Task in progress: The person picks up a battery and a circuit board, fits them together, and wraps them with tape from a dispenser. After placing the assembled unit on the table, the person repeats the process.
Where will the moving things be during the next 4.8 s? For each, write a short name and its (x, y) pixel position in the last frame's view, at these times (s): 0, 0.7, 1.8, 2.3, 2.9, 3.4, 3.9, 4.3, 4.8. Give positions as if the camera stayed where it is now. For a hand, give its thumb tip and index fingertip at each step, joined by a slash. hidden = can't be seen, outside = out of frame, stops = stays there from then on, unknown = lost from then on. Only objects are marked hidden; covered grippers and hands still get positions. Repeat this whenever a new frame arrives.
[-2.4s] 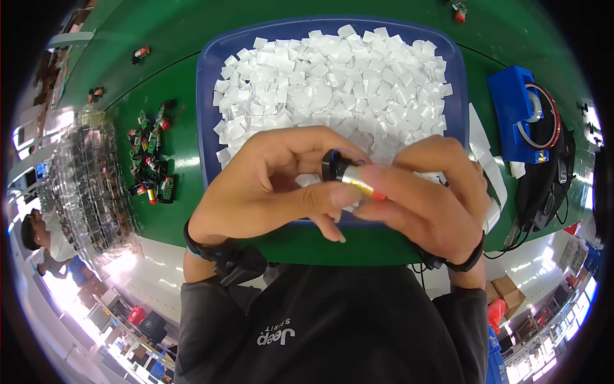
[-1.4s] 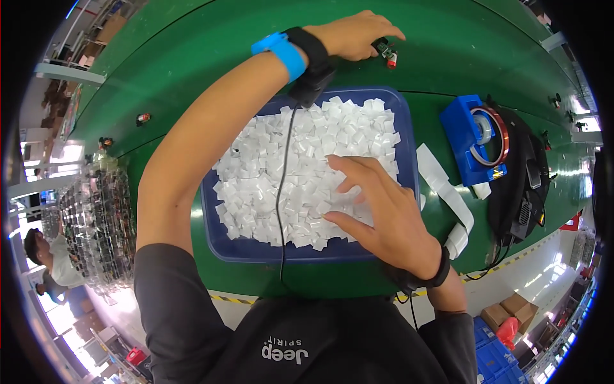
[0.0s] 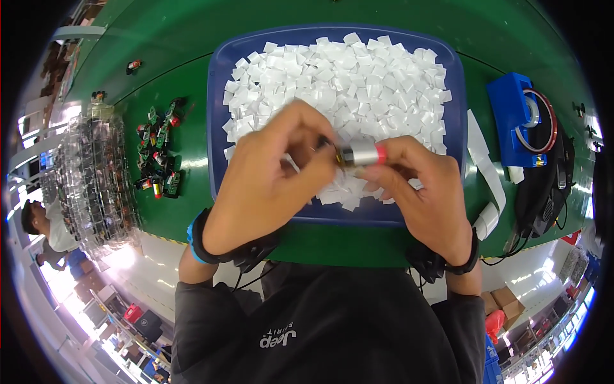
battery and circuit board unit: (353, 154) (344, 161) (344, 154) (346, 155) (362, 140) (359, 148) (367, 151) (365, 148) (346, 126)
left hand: (319, 152)/(321, 141) (321, 158)/(333, 128) (339, 162)/(360, 134) (353, 189)/(362, 150) (346, 163)/(349, 121) (342, 170)/(346, 126) (347, 166)/(358, 133) (354, 174)/(359, 137) (336, 158)/(336, 116)
right hand: (375, 170)/(373, 162) (376, 178)/(376, 155) (370, 186)/(372, 178) (381, 169)/(390, 162) (374, 186)/(386, 157) (382, 168)/(391, 135) (391, 155)/(403, 130) (398, 161)/(404, 113) (374, 197)/(377, 140)

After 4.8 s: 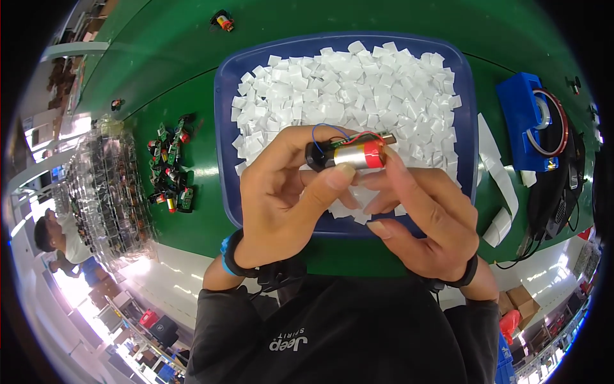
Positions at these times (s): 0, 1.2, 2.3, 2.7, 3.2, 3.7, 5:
battery and circuit board unit: (349, 153) (213, 38) (195, 54) stops
battery and circuit board unit: hidden hidden (380, 162) (372, 158) (372, 159) (371, 152) (371, 171)
left hand: (344, 176)/(342, 133) (200, 40)/(186, 37) (339, 160)/(356, 128) (342, 185)/(357, 139) (348, 189)/(349, 143) (347, 183)/(346, 139) (356, 194)/(379, 151)
right hand: (383, 212)/(384, 158) (397, 187)/(386, 167) (369, 195)/(383, 128) (392, 166)/(406, 108) (387, 171)/(392, 158) (418, 154)/(423, 127) (394, 190)/(397, 175)

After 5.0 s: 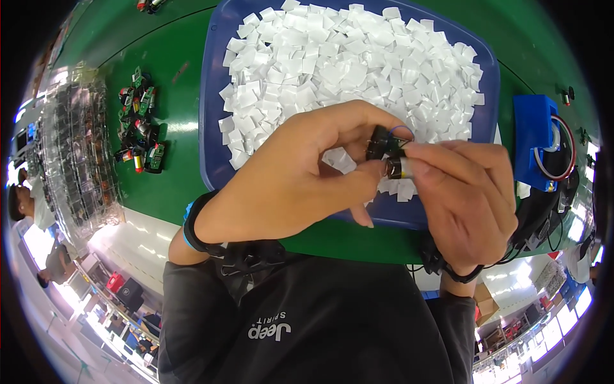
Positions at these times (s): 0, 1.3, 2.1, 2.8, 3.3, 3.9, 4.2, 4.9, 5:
battery and circuit board unit: (391, 154) (397, 152) (382, 161) (376, 179) (380, 191) outside outside stops
left hand: (369, 176)/(402, 133) (389, 171)/(397, 114) (381, 175)/(385, 141) (369, 197)/(369, 166) (385, 220)/(382, 197) outside outside (162, 105)/(152, 92) (155, 111)/(143, 101)
right hand: (411, 180)/(427, 167) (390, 207)/(417, 172) (396, 184)/(421, 151) (388, 199)/(384, 165) (397, 216)/(390, 193) (424, 169)/(450, 123) (407, 172)/(424, 129) (402, 175)/(402, 153) (397, 179)/(394, 158)

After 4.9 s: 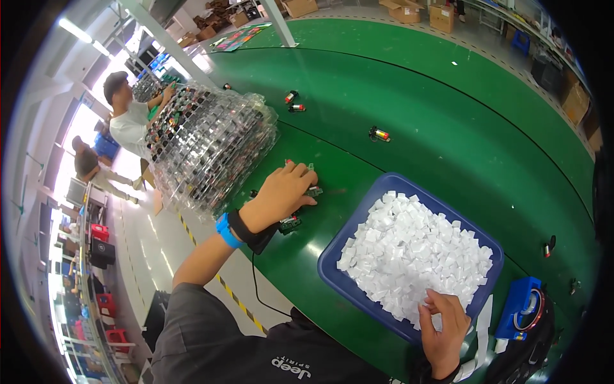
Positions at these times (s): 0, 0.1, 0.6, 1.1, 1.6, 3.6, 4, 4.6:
battery and circuit board unit: (314, 191) (304, 189) (391, 238) (440, 290) (436, 292) (431, 279) (432, 285) (435, 280)
left hand: (310, 196)/(313, 184) (302, 195)/(303, 183) (383, 244)/(386, 230) (430, 293)/(443, 280) (417, 295)/(428, 281) (426, 289)/(428, 275) (422, 300)/(427, 281) (421, 278)/(431, 273)
right hand: (424, 309)/(430, 295) (420, 310)/(425, 296) (428, 307)/(436, 292) (440, 301)/(446, 293) (435, 301)/(435, 298) (437, 296)/(445, 293) (434, 296)/(441, 292) (437, 294)/(452, 277)

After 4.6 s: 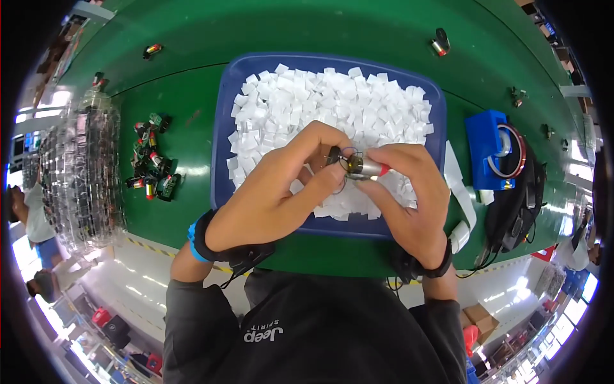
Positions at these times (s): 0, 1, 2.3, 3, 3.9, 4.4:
battery and circuit board unit: (358, 165) (352, 202) (355, 182) (350, 182) (363, 180) (367, 186)
left hand: (335, 173)/(347, 159) (338, 178)/(356, 189) (346, 196)/(352, 160) (344, 196)/(349, 158) (346, 196)/(360, 165) (357, 201)/(367, 172)
right hand: (373, 180)/(380, 152) (355, 218)/(368, 202) (361, 219)/(381, 190) (365, 201)/(369, 176) (385, 179)/(389, 177) (388, 186)/(396, 178)

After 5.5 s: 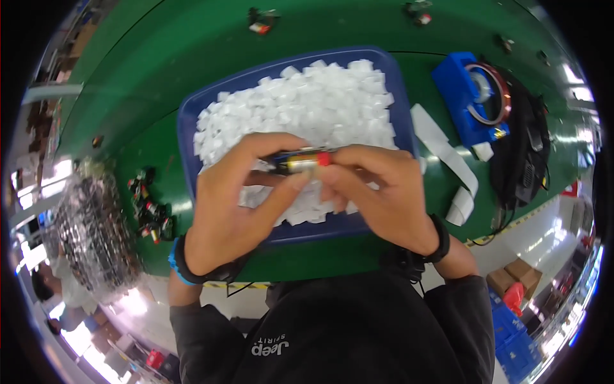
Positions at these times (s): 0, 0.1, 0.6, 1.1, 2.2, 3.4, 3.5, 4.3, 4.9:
battery and circuit board unit: (300, 160) (302, 146) (193, 53) (157, 77) stops
battery and circuit board unit: (262, 21) (262, 21) (262, 21) (262, 21) (287, 159) (283, 162) (282, 176) (296, 172) (289, 194)
left hand: (300, 181)/(295, 147) (301, 163)/(295, 128) (185, 52)/(186, 57) (171, 37)/(165, 29) (283, 186)/(296, 167) (274, 197)/(265, 159) (285, 199)/(288, 162) (298, 197)/(297, 170) (289, 193)/(290, 187)
right hand: (319, 180)/(313, 175) (321, 175)/(315, 163) (513, 175)/(528, 153) (505, 167)/(528, 144) (342, 188)/(325, 170) (341, 183)/(326, 172) (337, 190)/(323, 183) (349, 129)/(348, 113) (327, 190)/(319, 181)

